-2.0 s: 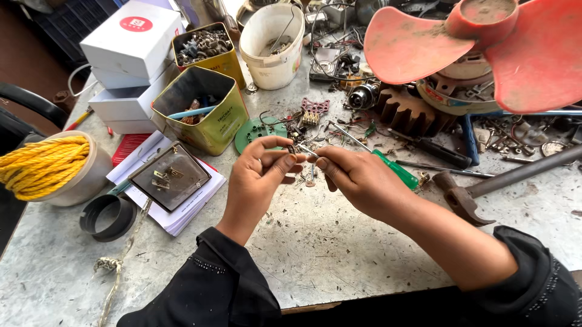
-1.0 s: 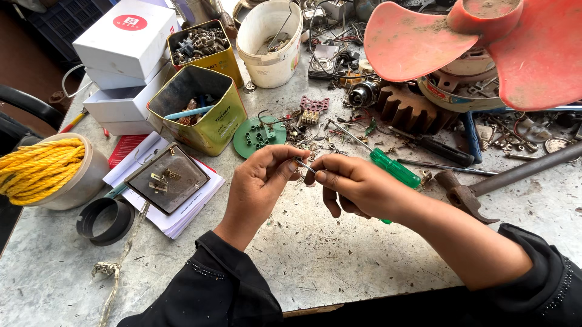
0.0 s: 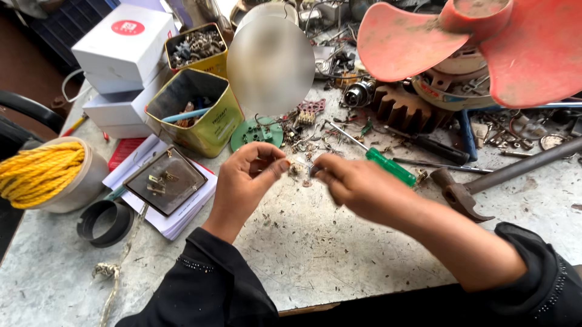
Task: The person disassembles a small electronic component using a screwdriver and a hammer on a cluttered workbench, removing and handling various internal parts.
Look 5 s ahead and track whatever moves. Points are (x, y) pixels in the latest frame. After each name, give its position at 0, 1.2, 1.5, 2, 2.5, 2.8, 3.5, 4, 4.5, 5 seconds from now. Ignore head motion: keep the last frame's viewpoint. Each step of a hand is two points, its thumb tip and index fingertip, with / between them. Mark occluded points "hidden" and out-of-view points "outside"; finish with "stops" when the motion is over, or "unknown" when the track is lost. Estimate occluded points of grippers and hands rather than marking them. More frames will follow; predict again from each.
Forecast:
small metal electrical component: (294, 168) (348, 232) (347, 233) (347, 233) (350, 260) (347, 271) (332, 296) stops
green-handled screwdriver: (314, 167) (369, 179) stops
claw hammer: (507, 174) (507, 174) (509, 180) (526, 205) (436, 308) (426, 320) (397, 312) (391, 315) (415, 286) (438, 277)
left hand: (287, 165)/(283, 157) (340, 236)/(347, 227) (331, 214)/(346, 207) (309, 212)/(314, 200) (342, 263)/(347, 258) (341, 268)/(345, 264) (368, 299)/(320, 211) (367, 300)/(311, 209) (368, 307)/(306, 220) (367, 305)/(300, 225)
right hand: (319, 180)/(318, 181) (385, 147)/(385, 135) (520, 170)/(510, 162) (541, 211)/(549, 188) (435, 301)/(437, 260) (424, 316)/(426, 278) (409, 321)/(396, 272) (402, 319)/(383, 278) (426, 319)/(414, 297) (437, 309)/(431, 258)

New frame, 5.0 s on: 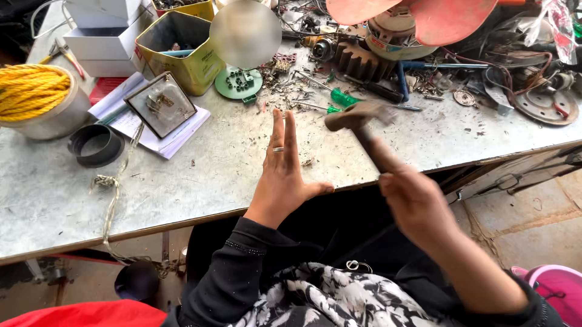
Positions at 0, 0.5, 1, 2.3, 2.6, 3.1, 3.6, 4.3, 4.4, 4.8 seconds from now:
small metal electrical component: (307, 163) (309, 165) (321, 171) (370, 310) (383, 320) outside outside (369, 320) (373, 317) (377, 310)
claw hammer: (380, 156) (415, 167) (429, 149) stops
left hand: (332, 190)/(284, 113) (310, 169)/(305, 156) (315, 174)/(314, 167) (362, 316)/(359, 305) outside/(374, 313) outside outside (361, 314)/(349, 321) (363, 309)/(353, 314) (371, 316)/(364, 308)
right hand: (380, 180)/(375, 145) (409, 177)/(405, 149) (396, 161)/(391, 147) (378, 296)/(370, 297) (391, 305)/(383, 303) (400, 310)/(392, 320) (381, 321)/(378, 307) (370, 319)/(385, 323) (374, 313)/(385, 310) (382, 298)/(386, 291)

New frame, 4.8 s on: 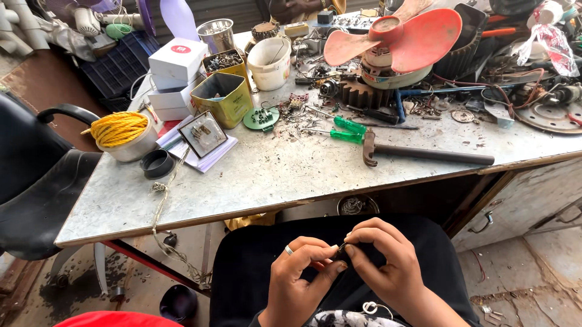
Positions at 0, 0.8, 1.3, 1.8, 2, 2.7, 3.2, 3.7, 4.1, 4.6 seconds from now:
small metal electrical component: (341, 250) (314, 251) (291, 181) (302, 174) (302, 177) (300, 175) (301, 175) (295, 170) (291, 182) (283, 182)
claw hammer: (422, 153) (422, 153) (422, 153) (421, 157) (409, 165) (360, 178) (334, 171) (352, 151) (399, 155) (403, 151)
left hand: (343, 265)/(334, 254) (311, 259)/(310, 242) (287, 187)/(289, 178) (297, 173)/(297, 169) (298, 175)/(297, 173) (296, 173)/(293, 173) (296, 175)/(293, 173) (294, 174)/(291, 172) (285, 172)/(278, 150) (265, 173)/(275, 174)
right hand: (351, 248)/(351, 239) (316, 258)/(319, 257) (392, 165)/(396, 153) (387, 157)/(385, 142) (379, 160)/(378, 146) (348, 180)/(347, 163) (328, 177)/(325, 163) (352, 158)/(342, 142) (366, 152)/(361, 135) (337, 166)/(331, 157)

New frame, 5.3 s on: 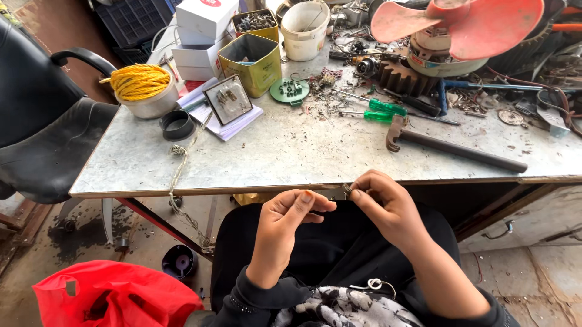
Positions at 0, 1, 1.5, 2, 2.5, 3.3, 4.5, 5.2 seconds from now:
small metal electrical component: (347, 189) (340, 260) (329, 259) (332, 245) (334, 233) (333, 229) (320, 119) (316, 101)
green-handled screwdriver: (366, 114) (366, 114) (366, 114) (366, 114) (366, 114) (366, 114) hidden (345, 95)
left hand: (307, 195)/(323, 199) (339, 272)/(337, 256) (320, 267)/(318, 258) (322, 254)/(323, 235) (328, 241)/(322, 224) (333, 236)/(326, 218) (324, 114)/(326, 107) (312, 94)/(316, 90)
right hand: (354, 195)/(353, 195) (353, 254)/(350, 259) (342, 260)/(337, 258) (344, 247)/(344, 241) (344, 234)/(342, 224) (340, 232)/(341, 219) (364, 113)/(361, 107) (350, 100)/(343, 92)

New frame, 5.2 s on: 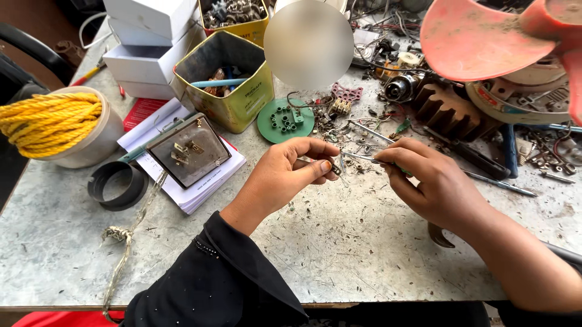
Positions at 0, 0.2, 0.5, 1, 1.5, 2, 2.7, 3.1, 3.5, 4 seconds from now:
small metal electrical component: (335, 168) (337, 175) (343, 181) (342, 188) (332, 151) (333, 150) (334, 162) (332, 160) (333, 162) (334, 158)
green-handled screwdriver: (380, 162) (384, 165) (367, 167) (392, 172) (388, 171) (390, 170) (392, 177) (393, 174) (391, 181) (390, 172)
left hand: (329, 165)/(336, 151) (332, 172)/(339, 158) (347, 179)/(351, 168) (341, 198)/(339, 188) (324, 151)/(336, 135) (326, 151)/(336, 139) (327, 162)/(335, 148) (325, 160)/(333, 151) (327, 160)/(334, 149) (327, 155)/(337, 146)
right hand: (388, 174)/(379, 159) (392, 173)/(386, 160) (374, 187)/(371, 176) (393, 179)/(392, 162) (387, 186)/(371, 162) (389, 189)/(371, 163) (388, 195)/(371, 169) (392, 194)/(372, 166) (382, 194)/(368, 173) (392, 192)/(375, 167)

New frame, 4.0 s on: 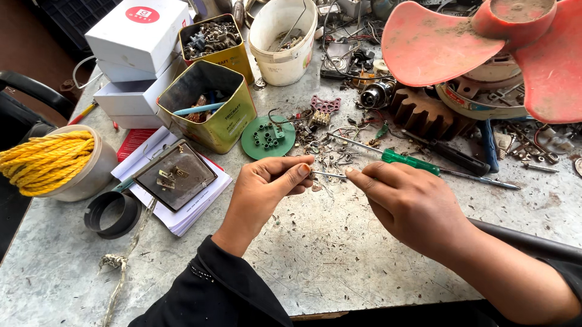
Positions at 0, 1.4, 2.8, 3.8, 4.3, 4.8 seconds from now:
small metal electrical component: (310, 170) (315, 165) (318, 161) (320, 163) stops
green-handled screwdriver: (359, 180) (368, 195) (360, 193) (383, 190) (361, 188) (359, 194)
left hand: (301, 168)/(312, 159) (299, 172)/(310, 158) (313, 170)/(316, 159) (317, 176)/(318, 163) (319, 174)/(322, 168) (320, 175)/(320, 170)
right hand: (369, 198)/(348, 175) (356, 199)/(351, 180) (357, 198)/(327, 162) (363, 188)/(345, 152) (357, 194)/(333, 159) (351, 195)/(334, 163)

